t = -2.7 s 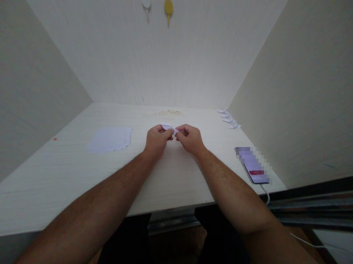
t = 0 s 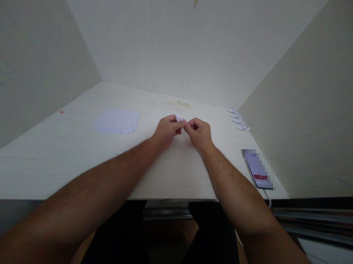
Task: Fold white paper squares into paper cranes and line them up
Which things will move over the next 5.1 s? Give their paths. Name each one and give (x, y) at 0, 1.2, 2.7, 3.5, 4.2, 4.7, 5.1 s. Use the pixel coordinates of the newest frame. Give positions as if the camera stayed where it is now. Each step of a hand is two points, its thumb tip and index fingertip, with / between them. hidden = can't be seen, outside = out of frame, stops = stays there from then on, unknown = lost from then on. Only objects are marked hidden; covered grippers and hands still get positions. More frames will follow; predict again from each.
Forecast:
right hand: (184, 123)/(187, 130) (181, 124)/(184, 129) (187, 122)/(186, 121) stops

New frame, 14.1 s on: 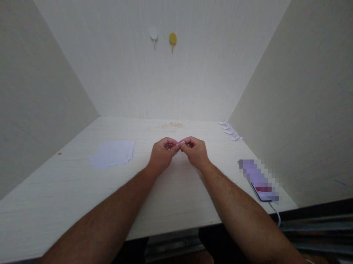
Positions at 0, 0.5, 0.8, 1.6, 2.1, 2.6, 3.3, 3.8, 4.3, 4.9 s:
left hand: (183, 145)/(177, 146) (183, 148)/(178, 147) (182, 150)/(179, 152) (176, 147)/(171, 141) (175, 147)/(177, 144) (180, 148)/(177, 145) (177, 147)/(175, 149) (177, 147)/(174, 142) stops

